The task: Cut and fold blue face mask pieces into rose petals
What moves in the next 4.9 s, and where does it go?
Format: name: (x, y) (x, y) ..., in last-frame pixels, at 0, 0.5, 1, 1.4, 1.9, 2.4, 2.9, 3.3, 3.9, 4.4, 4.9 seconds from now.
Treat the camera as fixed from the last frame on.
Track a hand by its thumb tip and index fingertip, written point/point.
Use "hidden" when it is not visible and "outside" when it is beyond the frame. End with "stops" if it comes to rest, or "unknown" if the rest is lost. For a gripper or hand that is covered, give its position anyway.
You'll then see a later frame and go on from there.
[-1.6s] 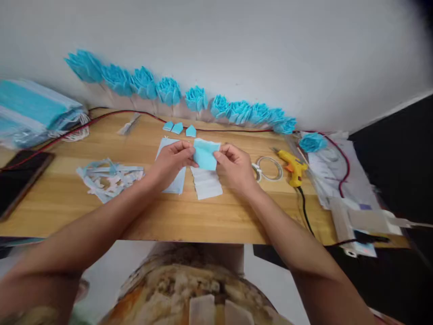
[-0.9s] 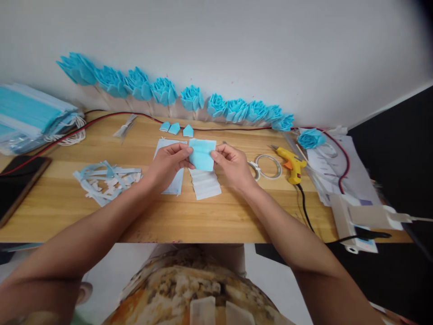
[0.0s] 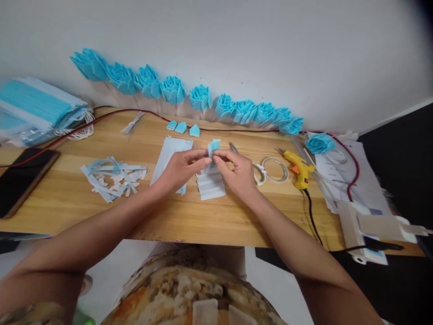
blue mask fabric piece: (213, 150) (208, 155) (208, 153) (207, 152) (209, 156) (212, 158) (213, 164) (213, 157) (215, 158) (213, 159) (206, 155)
left hand: (213, 162)/(215, 160) (213, 154)/(203, 163) (209, 153)/(200, 163) (208, 154)/(206, 153) (209, 153)/(205, 159) (216, 159)/(207, 166) (207, 157)/(209, 159) (212, 150)/(213, 170) (210, 162)/(198, 178) (211, 160)/(204, 165) (203, 147)/(200, 153)
right hand: (214, 158)/(208, 158) (212, 158)/(219, 131) (215, 159)/(213, 145) (213, 161)/(209, 150) (216, 156)/(220, 162) (210, 161)/(211, 156) (219, 156)/(218, 159) (216, 162)/(211, 164) (211, 160)/(210, 152) (211, 161)/(213, 161) (211, 160)/(218, 163)

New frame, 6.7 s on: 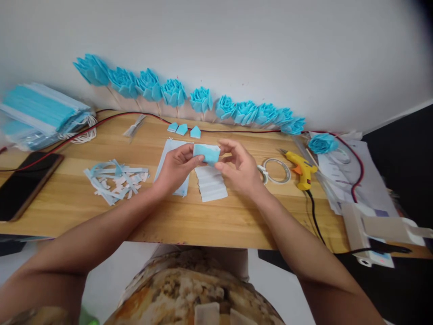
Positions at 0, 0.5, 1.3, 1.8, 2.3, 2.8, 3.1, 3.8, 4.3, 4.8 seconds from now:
blue mask fabric piece: (207, 153) (205, 159) (184, 139) (182, 138) (185, 140) (194, 144) (194, 144) (192, 144) stops
white-handled scissors: (261, 171) (261, 171) (237, 146) (225, 164) (220, 167) (221, 164) (221, 162) (219, 164) stops
left hand: (210, 160)/(207, 155) (211, 161)/(207, 157) (188, 140)/(185, 139) (184, 137)/(186, 133) (189, 139)/(189, 137) (199, 145)/(195, 147) (199, 143)/(192, 144) (196, 143)/(194, 142) stops
right hand: (212, 165)/(217, 144) (220, 157)/(219, 162) (233, 164)/(232, 138) (244, 163)/(211, 170) (234, 166)/(207, 175) (234, 163)/(210, 171) (235, 159)/(210, 169) (234, 162)/(210, 172) (233, 164)/(211, 174) (228, 166)/(210, 175)

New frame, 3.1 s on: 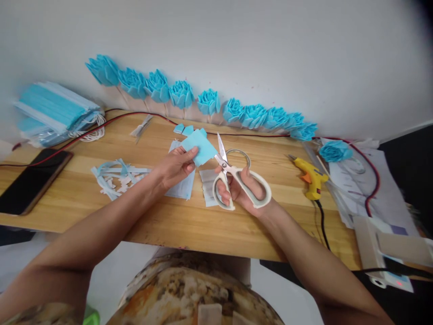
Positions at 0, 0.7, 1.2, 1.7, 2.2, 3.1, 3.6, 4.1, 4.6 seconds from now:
blue mask fabric piece: (200, 147) (199, 147) (198, 146) (197, 145) (192, 145) (189, 142) (187, 142) (192, 146) (197, 150)
left hand: (205, 147)/(199, 147) (202, 147)/(200, 145) (204, 147)/(201, 145) (204, 147)/(200, 143) (202, 146)/(197, 146) (200, 142)/(196, 143) (198, 141)/(196, 143) (201, 143)/(198, 146) (204, 150)/(202, 152)
right hand: (242, 166)/(216, 174) (242, 169)/(216, 178) (241, 171)/(217, 179) (236, 173)/(216, 180) (235, 173)/(213, 182) stops

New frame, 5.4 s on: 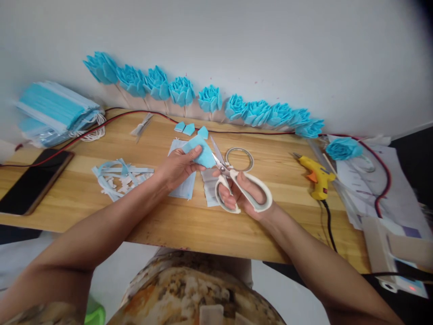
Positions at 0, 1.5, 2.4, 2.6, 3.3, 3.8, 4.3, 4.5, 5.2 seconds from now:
left hand: (206, 147)/(205, 151) (204, 143)/(201, 148) (204, 147)/(204, 154) (205, 148)/(205, 152) (209, 151)/(205, 161) (203, 141)/(200, 152) (203, 143)/(199, 153) (208, 149)/(203, 158) (207, 146)/(203, 156)
right hand: (238, 171)/(217, 179) (237, 173)/(213, 183) (237, 173)/(212, 182) (237, 173)/(212, 182) (234, 174)/(210, 181) (233, 173)/(211, 179) (232, 176)/(211, 183) (232, 175)/(211, 182) (229, 175)/(211, 178)

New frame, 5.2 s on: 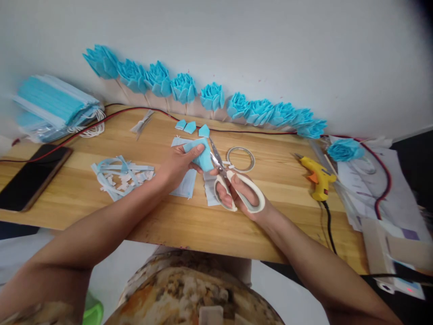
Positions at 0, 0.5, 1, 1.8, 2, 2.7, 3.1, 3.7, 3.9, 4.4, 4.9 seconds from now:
blue mask fabric piece: (202, 153) (201, 152) (201, 152) (206, 161) (206, 157) (206, 157) (207, 162) (207, 161) (206, 159) (204, 154) (208, 154)
white-handled scissors: (225, 172) (224, 173) (224, 171) (226, 171) (227, 169) (227, 171) (226, 170) (229, 171) (228, 171) (272, 143) (265, 164)
left hand: (209, 145)/(204, 155) (210, 145)/(205, 155) (208, 144)/(207, 153) (220, 158)/(212, 166) (217, 155)/(211, 163) (214, 153)/(209, 163) (220, 159)/(211, 166) (218, 157)/(210, 165) (216, 155)/(209, 164) (212, 150)/(205, 158) (213, 160)/(212, 150)
right hand: (231, 175)/(212, 177) (230, 175)/(213, 179) (234, 175)/(212, 179) (235, 172)/(213, 179) (239, 169)/(216, 176) (238, 174)/(218, 180) (240, 171)/(214, 179) (237, 172)/(215, 177) (236, 173)/(214, 177) (256, 154)/(263, 135) (254, 148)/(250, 146)

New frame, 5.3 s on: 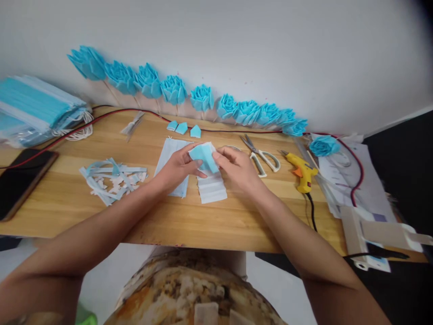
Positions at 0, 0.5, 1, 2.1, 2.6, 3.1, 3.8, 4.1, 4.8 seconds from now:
blue mask fabric piece: (205, 157) (204, 158) (211, 159) (220, 162) (221, 165) (241, 166) (217, 168) (217, 168) (221, 174)
left hand: (208, 164)/(210, 147) (206, 164)/(207, 140) (208, 159)/(206, 145) (213, 159)/(216, 137) (223, 157)/(217, 162) (211, 150)/(206, 157) (221, 157)/(213, 171) (218, 162)/(215, 167) (219, 166)/(216, 165)
right hand: (211, 153)/(214, 162) (215, 159)/(210, 151) (213, 161)/(218, 164) (236, 162)/(231, 133) (222, 156)/(222, 163) (243, 148)/(238, 150) (222, 156)/(220, 159) (221, 158)/(222, 149) (222, 157)/(222, 163)

